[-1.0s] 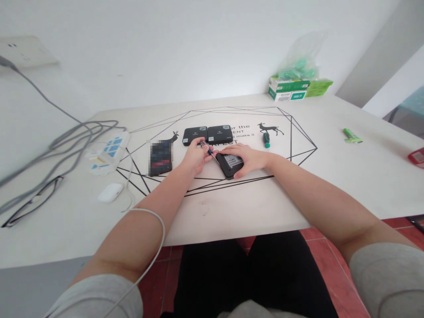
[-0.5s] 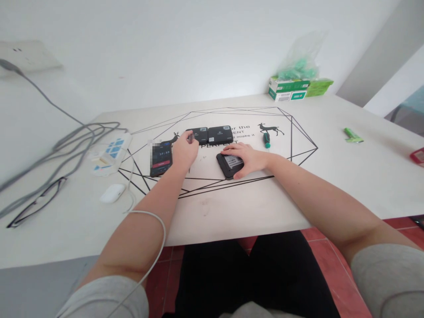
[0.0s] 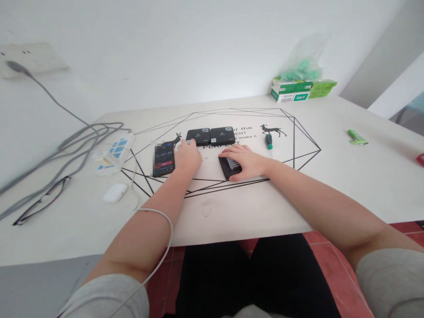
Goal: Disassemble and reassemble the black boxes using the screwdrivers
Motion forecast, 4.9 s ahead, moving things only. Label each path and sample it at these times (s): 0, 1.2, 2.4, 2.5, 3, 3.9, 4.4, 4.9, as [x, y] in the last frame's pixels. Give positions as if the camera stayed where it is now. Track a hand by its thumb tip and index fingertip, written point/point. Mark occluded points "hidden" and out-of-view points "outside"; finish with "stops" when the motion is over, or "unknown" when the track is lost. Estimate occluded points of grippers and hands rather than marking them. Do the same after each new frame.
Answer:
blue and red screwdriver: [188, 143] [189, 155] stops
black box cover with metal plate: [231, 166] [234, 159] [239, 154] [240, 150] [247, 148] [234, 182] stops
black box shell: [229, 173] [233, 167] [240, 170] [242, 168] [231, 161] [230, 156] [231, 162] [233, 162]
green circuit board: hidden hidden [238, 166] [238, 166] [238, 166] [238, 166] [226, 157] [227, 156]
left hand: [195, 149]/[194, 144] [232, 175]/[231, 147] [234, 177]/[232, 147] [234, 177]/[234, 152] [230, 171]/[226, 150] [219, 161]/[222, 151] [228, 163]/[227, 157] [229, 163]/[224, 159]
right hand: [230, 180]/[218, 159] [233, 172]/[231, 153] [234, 165]/[236, 146] [235, 159]/[237, 140] [253, 130]/[234, 136] [246, 185]/[242, 172] [230, 160]/[228, 160] [227, 157]/[227, 158]

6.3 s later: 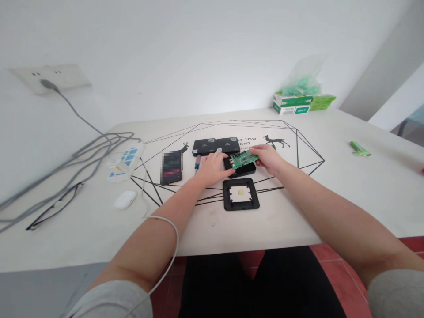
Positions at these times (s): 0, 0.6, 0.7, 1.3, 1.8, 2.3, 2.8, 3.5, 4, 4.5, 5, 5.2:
black box shell: [240, 169] [231, 164] [231, 164] [231, 164] [232, 164] [228, 162] stops
green circuit board: [243, 159] [259, 151] [257, 154] [257, 160] stops
green and black screwdriver: hidden hidden hidden hidden hidden [274, 149] [251, 145] [242, 159] [239, 160] [237, 162] [241, 163] [243, 164]
left hand: [232, 170]/[228, 160] [216, 166]/[221, 158] [215, 166]/[221, 158] [223, 163]/[224, 159] [229, 164]/[226, 159] [234, 171]/[232, 164] [229, 213]/[230, 191] [231, 208]/[233, 186] [236, 204]/[240, 180] [236, 204]/[242, 176] [235, 196]/[240, 180] [234, 195]/[239, 180]
right hand: [247, 151]/[250, 150] [262, 143]/[258, 136] [260, 146]/[255, 139] [260, 150]/[260, 149] [263, 148]/[264, 149] [271, 152]/[274, 141] [250, 143]/[252, 128] [238, 163]/[242, 145] [235, 165]/[238, 147] [232, 168]/[234, 150] [239, 164]/[240, 150] [237, 161]/[243, 150]

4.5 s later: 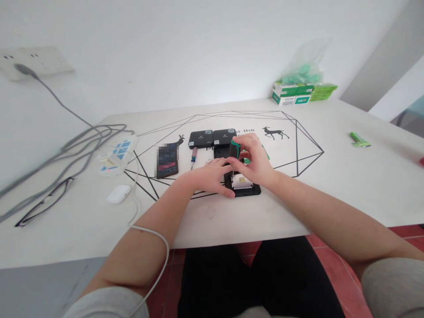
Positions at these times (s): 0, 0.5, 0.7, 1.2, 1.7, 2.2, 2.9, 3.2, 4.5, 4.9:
left hand: [234, 197]/[240, 169] [233, 189]/[238, 172] [232, 188]/[237, 172] [233, 187]/[238, 172] [233, 188]/[237, 172] [233, 188]/[237, 172] [233, 188]/[237, 172] [233, 188]/[238, 172] [231, 182]/[229, 184] [230, 182]/[229, 184]
right hand: [230, 160]/[231, 141] [237, 156]/[238, 141] [234, 152]/[241, 141] [243, 144]/[233, 139] [235, 153]/[245, 141] [242, 147]/[240, 138] [245, 144]/[247, 141] [235, 152]/[246, 139] [240, 153]/[237, 132] [234, 156]/[234, 137]

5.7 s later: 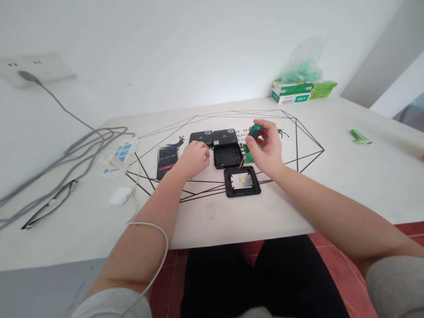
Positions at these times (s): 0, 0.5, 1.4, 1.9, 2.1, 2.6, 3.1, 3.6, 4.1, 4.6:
green and black screwdriver: [252, 139] [251, 140] [251, 147] [249, 149] [248, 148] [250, 148] [248, 147] [248, 147] [251, 147] [252, 145]
left hand: [207, 158]/[208, 160] [205, 160]/[207, 162] [237, 195]/[232, 181] stops
right hand: [248, 138]/[253, 124] [246, 139]/[250, 126] [245, 144]/[247, 131] [241, 143]/[243, 136] [246, 138]/[241, 136] [254, 130]/[252, 135] [252, 128]/[247, 131] [253, 131]/[248, 131] [251, 132]/[248, 133] [250, 134]/[252, 130]

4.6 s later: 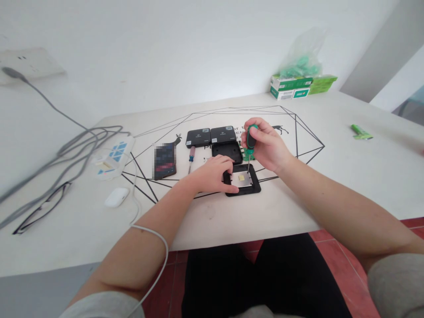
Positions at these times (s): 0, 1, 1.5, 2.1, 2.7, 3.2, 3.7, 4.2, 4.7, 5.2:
left hand: [238, 193]/[229, 178] [238, 193]/[229, 178] [238, 193]/[229, 179] [237, 184]/[231, 177] [237, 184]/[231, 177] [237, 183]/[231, 177] [238, 174]/[236, 175] [222, 160]/[222, 163] [204, 157]/[204, 161] [232, 176]/[233, 162]
right hand: [248, 130]/[250, 126] [246, 130]/[250, 122] [244, 130]/[247, 121] [247, 126]/[249, 119] [247, 128]/[248, 120] [249, 125]/[249, 119] [252, 123]/[252, 118] [254, 122]/[256, 116] [252, 122]/[253, 119] [251, 124]/[251, 117]

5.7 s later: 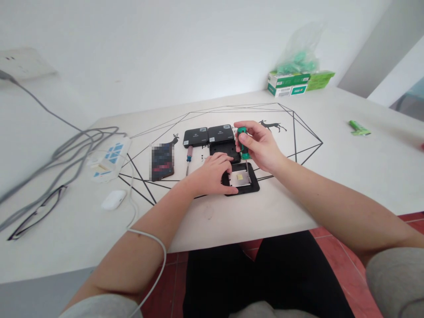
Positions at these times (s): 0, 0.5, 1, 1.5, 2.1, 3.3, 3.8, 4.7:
green and black screwdriver: [244, 145] [241, 148] [242, 146] [242, 146] [242, 150] [248, 154] [247, 151] [245, 150]
right hand: [240, 136]/[236, 127] [237, 141]/[233, 131] [239, 140]/[235, 129] [239, 140]/[235, 129] [237, 144]/[235, 134] [251, 136]/[247, 141] [250, 134]/[243, 138] [245, 141]/[244, 135]

